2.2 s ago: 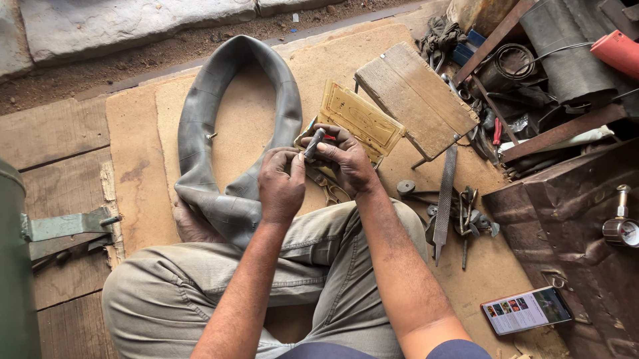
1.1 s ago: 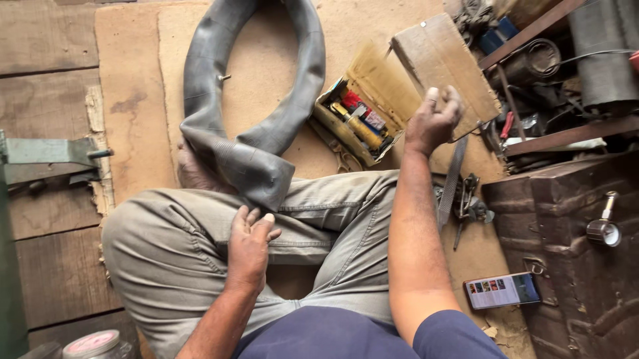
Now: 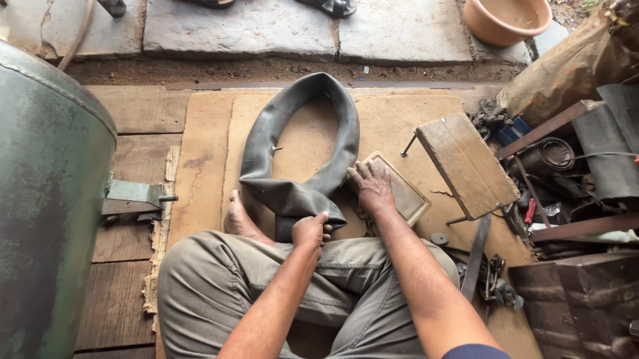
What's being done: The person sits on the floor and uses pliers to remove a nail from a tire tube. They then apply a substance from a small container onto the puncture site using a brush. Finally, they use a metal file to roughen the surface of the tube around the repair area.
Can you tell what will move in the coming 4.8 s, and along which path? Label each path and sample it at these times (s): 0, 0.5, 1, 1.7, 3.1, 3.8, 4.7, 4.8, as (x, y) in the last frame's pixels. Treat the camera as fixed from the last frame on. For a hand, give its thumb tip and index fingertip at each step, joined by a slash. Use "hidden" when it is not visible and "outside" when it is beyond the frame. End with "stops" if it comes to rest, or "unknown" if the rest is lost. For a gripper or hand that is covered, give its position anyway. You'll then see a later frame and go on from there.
gray rubber inner tube: (258, 160) (246, 157) (274, 151) (274, 163) (299, 173) (300, 167) (293, 168) (293, 170)
small yellowish box with hinged lid: (391, 192) (406, 194) (409, 188) stops
long flat metal file: (476, 255) (476, 255) (476, 255) (476, 255) (476, 255) (476, 255) (540, 232) (545, 203)
left hand: (326, 213)/(326, 221) (243, 215)/(249, 218) (298, 240)/(304, 244) (228, 207)/(226, 187) (260, 212)/(271, 205) (266, 198)/(284, 192) (281, 215)/(285, 200) (285, 218)/(288, 202)
right hand: (360, 197)/(350, 169) (381, 192)/(374, 159) (287, 164)/(278, 165) (289, 234)/(286, 194) (313, 231)/(306, 223) (377, 197)/(376, 187) (511, 243)/(508, 246) (505, 244)/(502, 244)

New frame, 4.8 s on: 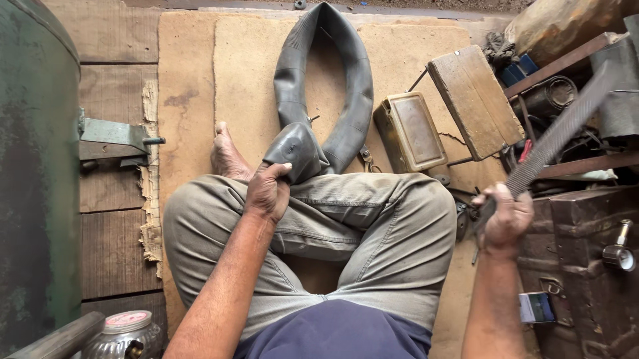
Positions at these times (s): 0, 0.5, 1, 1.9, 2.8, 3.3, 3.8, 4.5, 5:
gray rubber inner tube: (293, 112) (282, 102) (278, 106) (278, 105) (282, 109) (282, 110) (282, 114) (283, 108) (284, 109)
long flat metal file: (544, 150) (305, 155) (315, 170) (304, 180) (282, 117) (264, 113) (288, 154) (268, 128) (298, 173)
left hand: (288, 165)/(289, 147) (286, 168)/(284, 149) (280, 168)/(275, 151) (281, 165)/(280, 148) (281, 169)/(281, 149) (278, 170)/(280, 146) (282, 170)/(284, 148) stops
right hand: (501, 188)/(498, 189) (330, 198)/(327, 178) (349, 215)/(347, 192) (335, 218)/(333, 199) (305, 159)/(304, 141) (297, 160)/(296, 139) (320, 198)/(316, 178) (302, 172)/(299, 152) (332, 203)/(326, 177)

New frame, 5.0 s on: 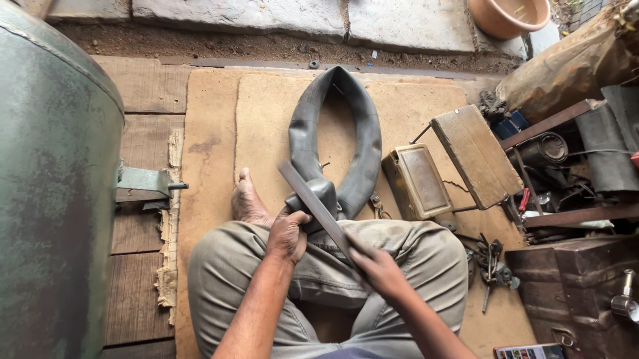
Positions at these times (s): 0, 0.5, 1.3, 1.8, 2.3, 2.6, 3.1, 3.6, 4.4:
long flat metal file: (321, 216) (335, 221) (315, 195) (471, 31) (332, 181) (355, 183) (338, 202) stops
left hand: (308, 216)/(308, 195) (306, 216)/(305, 197) (308, 215)/(310, 194) (303, 205)/(303, 188) (303, 206)/(303, 185) (301, 206)/(301, 187) (301, 204)/(303, 189) (295, 202)/(295, 197) (299, 207)/(303, 188)
right hand: (354, 245)/(348, 220) (369, 259)/(360, 239) (340, 235)/(337, 213) (461, 92)/(443, 100) (346, 210)/(341, 219) (353, 204)/(349, 206) (347, 216)/(345, 218) (607, 107)/(561, 78) (330, 216)/(344, 197)

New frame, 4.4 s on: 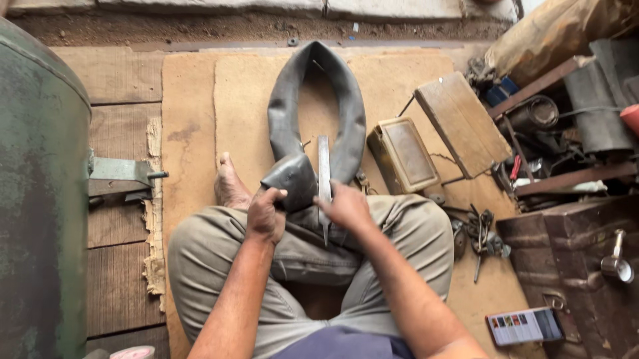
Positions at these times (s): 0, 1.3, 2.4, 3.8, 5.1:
gray rubber inner tube: (286, 138) (284, 139) (283, 141) (286, 134) (281, 119)
long flat metal file: (324, 184) (324, 184) (324, 184) (329, 137) (280, 139)
left hand: (282, 192)/(286, 173) (272, 180)/(283, 169) (265, 181)/(279, 169) (282, 176)/(289, 160) (291, 185)/(293, 176)
right hand: (317, 200)/(332, 179) (469, 26)/(498, 8) (340, 140)/(342, 127) (347, 189)/(347, 177) (305, 173)/(308, 160)

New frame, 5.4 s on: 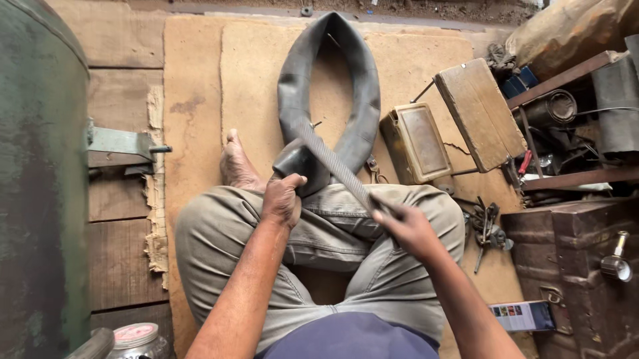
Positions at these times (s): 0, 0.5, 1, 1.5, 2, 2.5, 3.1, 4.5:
long flat metal file: (341, 175) (323, 134) (299, 112) (299, 128) (319, 163) (330, 184) (333, 176) (305, 150)
right hand: (372, 214)/(372, 194) (350, 178)/(353, 155) (321, 157)/(324, 138) (324, 176)/(327, 156) (346, 213)/(348, 189) (361, 227)/(360, 206) (364, 224)/(363, 204) (320, 195)/(325, 174)

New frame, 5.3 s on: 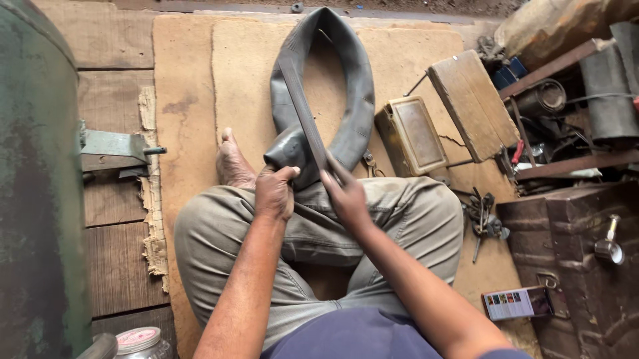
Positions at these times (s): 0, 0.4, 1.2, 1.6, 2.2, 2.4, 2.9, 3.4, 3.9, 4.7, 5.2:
gray rubber inner tube: (286, 112) (294, 109) (294, 115) (296, 116) (294, 113) (295, 111) (289, 107) (296, 110) stops
long flat metal file: (307, 122) (294, 134) (344, 126) (328, 153) (322, 150) (321, 173) (320, 171) (296, 119) (297, 149) (289, 113) (281, 121)
left hand: (298, 169)/(295, 150) (297, 169)/(297, 153) (269, 153)/(282, 148) (267, 154)/(278, 149) (278, 150)/(235, 131) (280, 152)/(234, 131) (298, 166)/(295, 151) (298, 169)/(299, 154) (296, 173)/(298, 157) (297, 171)/(297, 157) (294, 166)/(294, 149)
right hand: (323, 179)/(326, 161) (309, 180)/(313, 159) (335, 171)/(336, 175) (327, 179)/(329, 183) (352, 186)/(345, 205) (354, 209)/(351, 230) (349, 213)/(345, 235) (322, 164)/(317, 184) (323, 189)/(324, 216) (317, 160)/(311, 180) (313, 168)/(311, 189)

